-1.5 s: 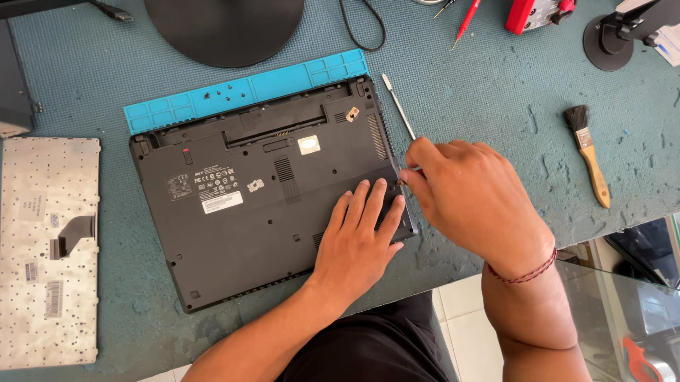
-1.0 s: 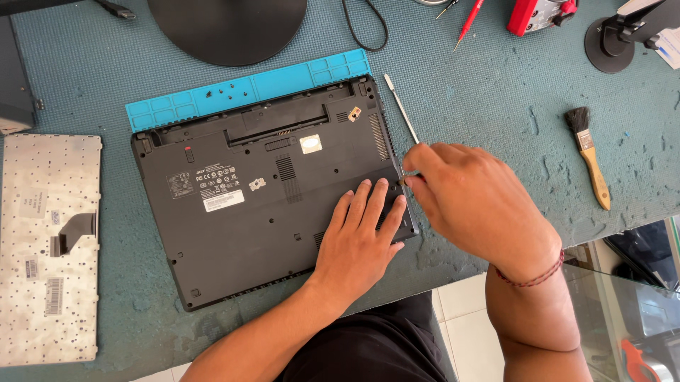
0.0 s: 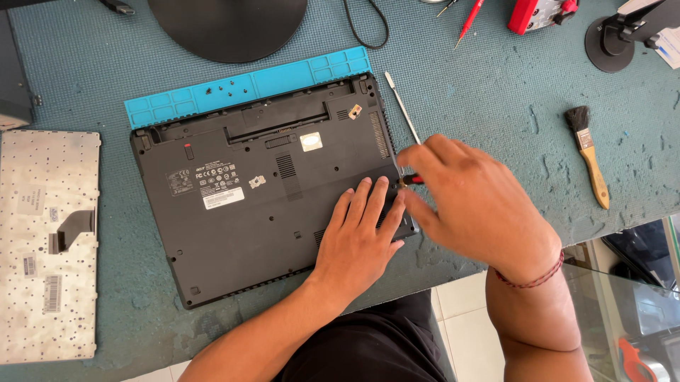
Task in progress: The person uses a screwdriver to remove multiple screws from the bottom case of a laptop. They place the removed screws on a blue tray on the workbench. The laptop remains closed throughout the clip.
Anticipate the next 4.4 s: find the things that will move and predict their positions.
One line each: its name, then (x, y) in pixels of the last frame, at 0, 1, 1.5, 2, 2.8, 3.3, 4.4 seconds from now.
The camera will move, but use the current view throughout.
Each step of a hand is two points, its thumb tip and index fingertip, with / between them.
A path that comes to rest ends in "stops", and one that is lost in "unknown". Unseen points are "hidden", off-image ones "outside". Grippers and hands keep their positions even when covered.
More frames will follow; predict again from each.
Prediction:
black and red screwdriver: (419, 179) (435, 185) (429, 200) (420, 184) (378, 198) (414, 198) (424, 188)
small black screw: hidden (398, 186) (383, 197) hidden hidden hidden hidden
left hand: (400, 238)/(401, 197) (403, 241)/(399, 199) (373, 205)/(372, 192) (303, 161)/(307, 163) (212, 90)/(199, 89) (333, 220)/(325, 200) (198, 154)/(251, 166)
right hand: (405, 191)/(408, 168) (449, 193)/(437, 180) (451, 195)/(450, 192) (448, 180)/(447, 180) (399, 193)/(397, 196) (426, 191)/(438, 196) (436, 179)/(440, 184)

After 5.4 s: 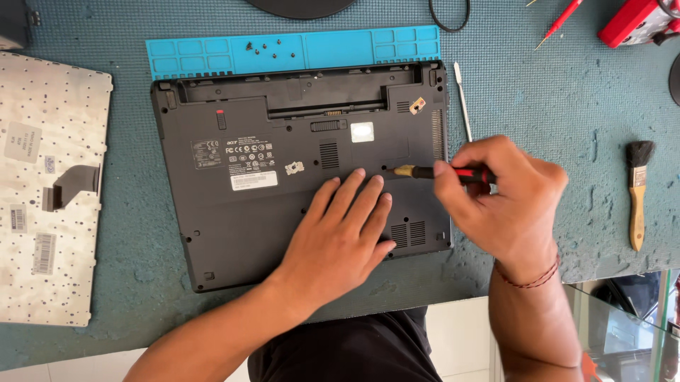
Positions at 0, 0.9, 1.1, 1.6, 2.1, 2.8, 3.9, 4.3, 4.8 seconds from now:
black and red screwdriver: (438, 173) hidden hidden hidden (398, 176) hidden hidden hidden hidden
left hand: (393, 243)/(385, 198) (297, 177)/(326, 166) (292, 173)/(324, 163) (341, 194)/(345, 176) (368, 216)/(366, 180) (385, 233)/(375, 196) (387, 238)/(377, 197) stops
right hand: (443, 156)/(459, 168) (416, 173)/(417, 194) (424, 181)/(390, 180) (411, 181)/(395, 176) (416, 179)/(409, 176) (427, 188)/(409, 181) (406, 174)/(421, 175) (404, 175)/(414, 176) (408, 189)/(407, 183)

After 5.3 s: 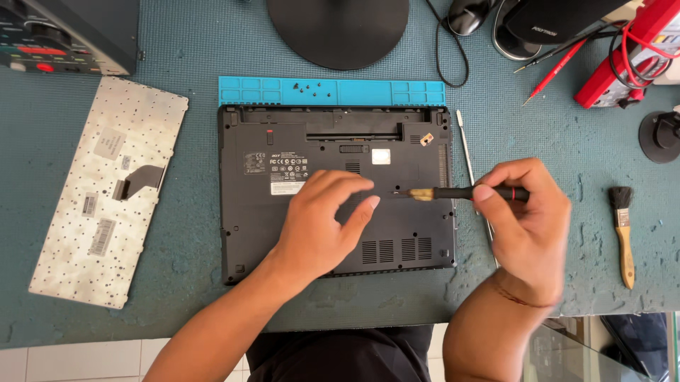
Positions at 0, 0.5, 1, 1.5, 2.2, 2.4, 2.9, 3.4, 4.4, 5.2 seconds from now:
black and red screwdriver: (461, 193) (437, 208) (441, 200) (433, 199) (433, 197) (436, 199) (449, 201) (440, 202) (410, 195) (356, 174)
small black screw: (395, 192) (390, 211) hidden hidden hidden hidden hidden hidden hidden hidden
left hand: (373, 199)/(373, 186) (383, 213)/(386, 210) (304, 121)/(306, 126) (294, 92)/(297, 90) (311, 179)/(320, 182) (298, 160)/(305, 176) (307, 171)/(301, 188) (246, 146)/(253, 180) (336, 206)/(324, 198) (332, 239)/(327, 190)
right hand: (480, 188)/(486, 187) (458, 199)/(460, 199) (464, 197)/(466, 200) (453, 196)/(454, 198) (452, 193)/(459, 196) (456, 194)/(464, 195) (469, 194)/(475, 197) (460, 197)/(465, 203) (428, 190)/(431, 195) (349, 162)/(356, 167)

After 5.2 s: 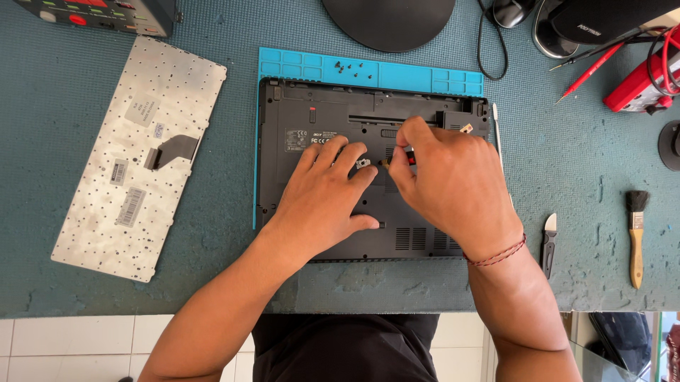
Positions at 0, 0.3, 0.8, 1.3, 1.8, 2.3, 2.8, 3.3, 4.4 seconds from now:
black and red screwdriver: (409, 158) (399, 150) (392, 161) (394, 159) (396, 157) (399, 155) (400, 151) (396, 157) (398, 147)
right hand: (403, 145)/(410, 151) (393, 145)/(421, 151) (402, 166)/(401, 163) (401, 158)/(395, 160) (397, 151)/(413, 155) (381, 156)/(401, 144) (386, 153)/(405, 140) (388, 157)/(403, 148) (401, 152)/(413, 147)

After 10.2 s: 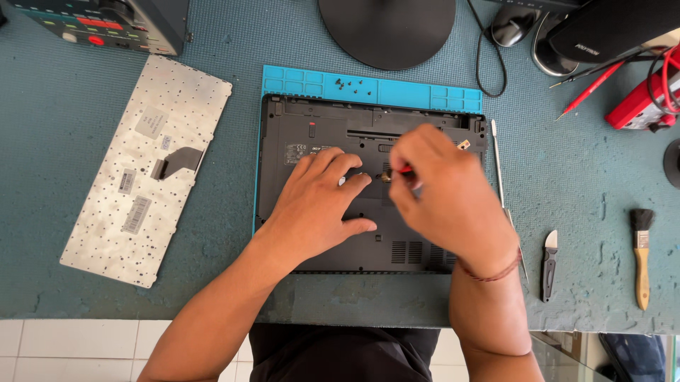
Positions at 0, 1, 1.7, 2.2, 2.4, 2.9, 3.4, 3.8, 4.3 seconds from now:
black and red screwdriver: (404, 173) (430, 183) (448, 176) (434, 177) (429, 185) (438, 182) (458, 168) (411, 170) (382, 165)
left hand: (371, 227)/(364, 179) (372, 192)/(372, 194) (322, 89)/(324, 90) (333, 145)/(341, 122) (342, 201)/(347, 170) (336, 202)/(350, 169) (303, 135)/(326, 132) (346, 195)/(360, 165) (351, 210)/(359, 172)
right hand: (409, 173)/(404, 174) (434, 180)/(458, 173) (450, 177)/(473, 170) (443, 175)/(464, 164) (431, 182)/(458, 167) (441, 180)/(462, 163) (470, 162)/(490, 145) (416, 165)/(427, 152) (387, 156)/(381, 142)

